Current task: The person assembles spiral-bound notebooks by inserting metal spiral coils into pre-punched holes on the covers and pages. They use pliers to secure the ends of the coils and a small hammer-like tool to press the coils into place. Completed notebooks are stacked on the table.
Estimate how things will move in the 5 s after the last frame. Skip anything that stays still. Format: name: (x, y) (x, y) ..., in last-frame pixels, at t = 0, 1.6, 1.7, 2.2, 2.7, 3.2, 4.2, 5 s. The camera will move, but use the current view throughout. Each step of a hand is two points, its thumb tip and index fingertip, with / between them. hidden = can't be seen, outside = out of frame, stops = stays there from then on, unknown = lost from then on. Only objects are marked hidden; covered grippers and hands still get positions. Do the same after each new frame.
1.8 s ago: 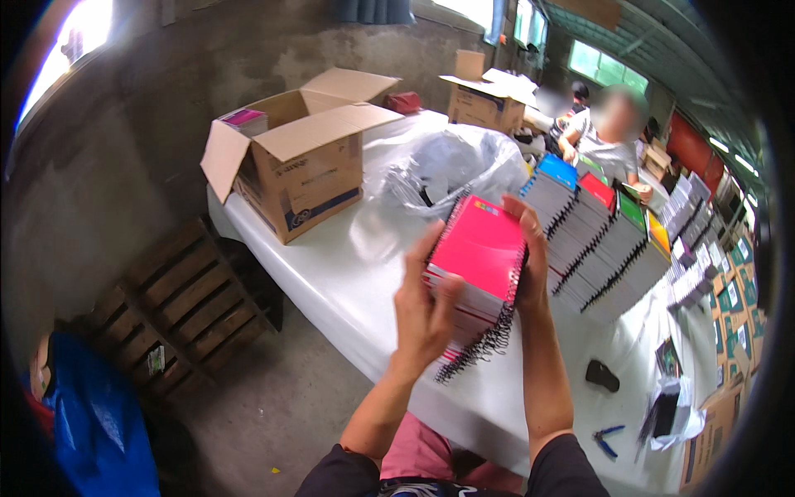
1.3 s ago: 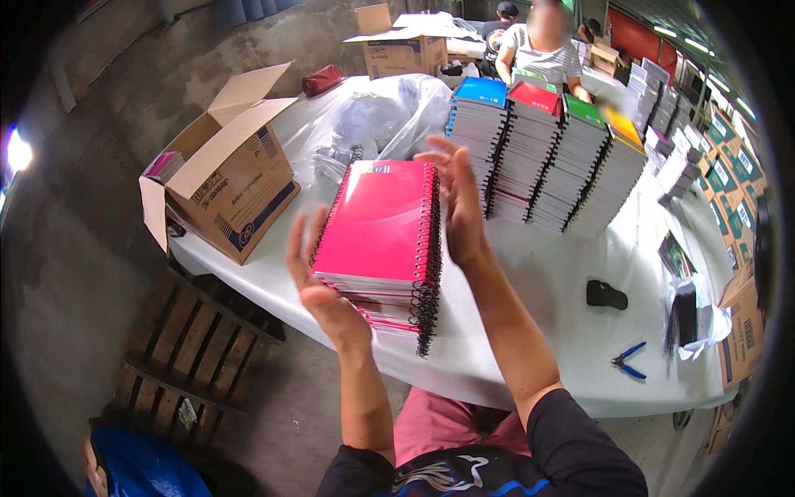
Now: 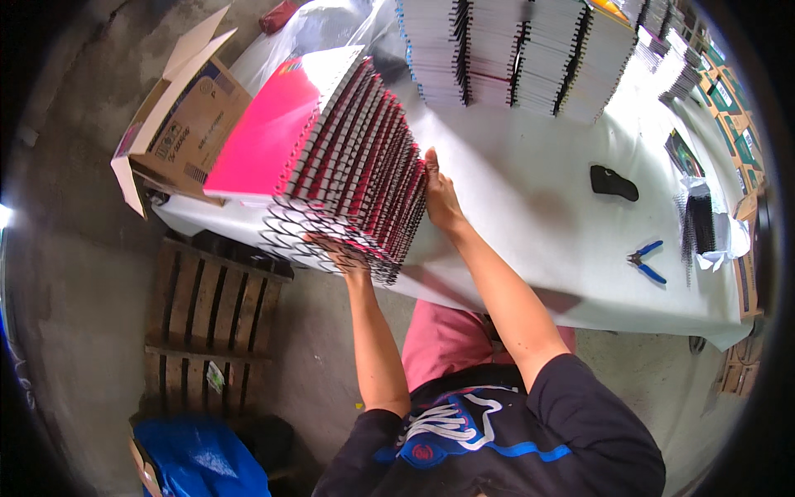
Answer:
stack of pink spiral notebooks: (333, 168) (312, 161) (312, 161) (307, 170) (321, 159) (318, 159) (337, 181) (337, 181)
blue-handled cutting pliers: (643, 261) (643, 261) (643, 261) (643, 261) (643, 261) (643, 261) (641, 253) (414, 286)
left hand: (305, 232)/(315, 199) (245, 188)/(275, 153) (245, 187)/(275, 153) (250, 203)/(263, 174) (179, 194)/(246, 126) (180, 196)/(229, 122) (378, 263)/(370, 260) (373, 272)/(371, 268)
right hand: (435, 148)/(405, 178) (394, 226)/(413, 148) (393, 226)/(412, 149) (409, 197)/(416, 132) (386, 159)/(402, 101) (353, 193)/(398, 89) (634, 266)/(640, 242) (419, 297)/(423, 270)

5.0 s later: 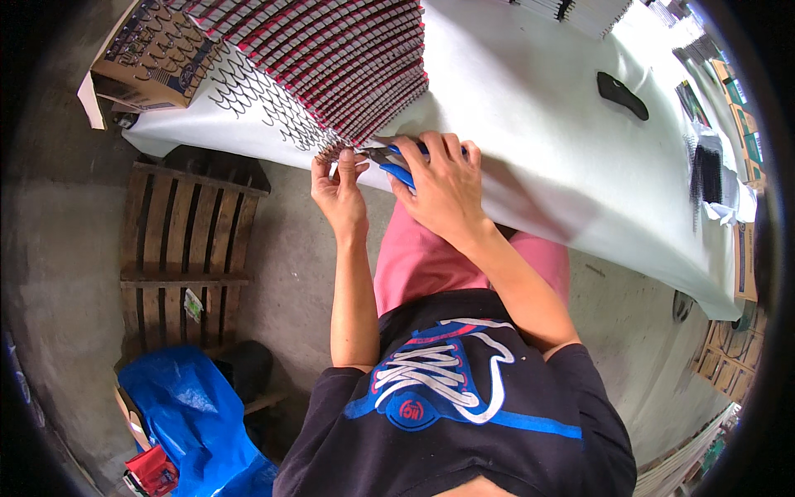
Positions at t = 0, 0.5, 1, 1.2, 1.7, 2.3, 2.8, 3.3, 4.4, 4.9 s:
blue-handled cutting pliers: (393, 160) (390, 156) (387, 152) (384, 155) (392, 147) (387, 153) (377, 151) (380, 148) (390, 142) (374, 145)
bunch of black spiral coil offcuts: hidden hidden hidden hidden (337, 179) (324, 172) (325, 177) (325, 175) (315, 166) (315, 166)
left hand: (345, 150)/(343, 147) (344, 151)/(341, 147) (347, 156)/(340, 151) (344, 156)/(341, 152) (316, 161)/(329, 147) (330, 146)/(332, 145) (334, 154)/(331, 148) (334, 154)/(334, 148) (321, 147)/(320, 140) (319, 146)/(319, 143)
right hand: (398, 179)/(404, 145) (406, 167)/(410, 148) (397, 165)/(405, 145) (392, 168)/(401, 152) (403, 165)/(405, 132) (402, 172)/(401, 150) (389, 170)/(389, 141) (391, 164)/(390, 142) (397, 158)/(397, 123) (385, 165)/(382, 138)

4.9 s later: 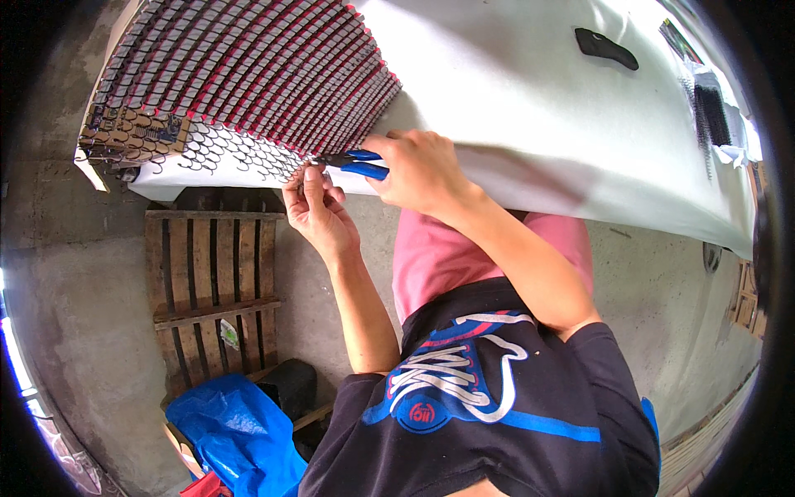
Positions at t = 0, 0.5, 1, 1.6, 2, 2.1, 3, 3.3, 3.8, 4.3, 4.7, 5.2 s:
blue-handled cutting pliers: (354, 162) (343, 160) (357, 156) (344, 157) (345, 149) (341, 149) (350, 146) (340, 151) (340, 143) (338, 150) (352, 145) (326, 145)
bunch of black spiral coil offcuts: (306, 191) (311, 202) (313, 195) (310, 187) (302, 191) (303, 190) (291, 201) (288, 194) (286, 198) (281, 207) (288, 191) (272, 197)
left hand: (305, 172)/(305, 168) (297, 178)/(291, 164) (293, 178)/(292, 161) (289, 177)/(295, 160) (263, 190)/(281, 160) (268, 181)/(279, 158) (263, 194)/(274, 168) (263, 176)/(272, 155) (269, 176)/(273, 156) (272, 177)/(269, 159) (261, 186)/(276, 158) (258, 169)/(260, 155)
right hand: (375, 176)/(366, 150) (367, 170)/(354, 137) (375, 170)/(364, 129) (361, 167)/(368, 152) (358, 157)/(358, 126) (353, 156)/(356, 129) (371, 160)/(357, 116) (356, 160)/(354, 133) (365, 159)/(344, 107) (358, 161)/(343, 118) (361, 157)/(360, 124) (344, 155)/(347, 130)

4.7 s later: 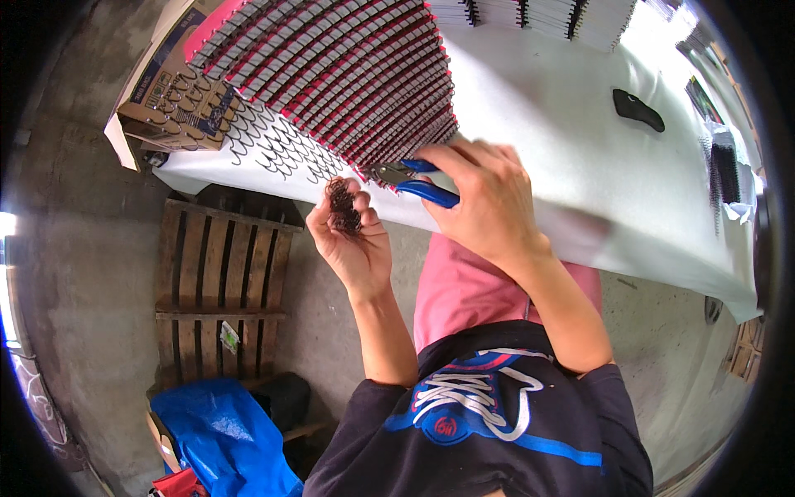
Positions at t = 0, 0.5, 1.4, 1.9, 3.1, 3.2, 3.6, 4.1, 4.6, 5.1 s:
blue-handled cutting pliers: (416, 179) (390, 174) (385, 172) (391, 164) (531, 202) (528, 210) (529, 206) (541, 160) (406, 163) (391, 156)
bunch of black spiral coil offcuts: (344, 211) (328, 214) (325, 206) (319, 210) (233, 100) (241, 35) hidden hidden hidden hidden
left hand: (317, 201)/(336, 176) (320, 184)/(322, 171) (315, 180)/(308, 163) (313, 180)/(309, 161) (245, 75)/(247, 71) (256, 11)/(258, 10) outside (218, 211)/(225, 160) (298, 148)/(294, 130) (316, 152)/(306, 137)
right hand: (421, 191)/(427, 161) (405, 186)/(413, 163) (398, 182)/(408, 161) (405, 172)/(412, 143) (520, 209)/(535, 182) (518, 217)/(533, 184) (520, 216)/(529, 186) (530, 180)/(533, 144) (414, 180)/(411, 123) (399, 175)/(408, 130)

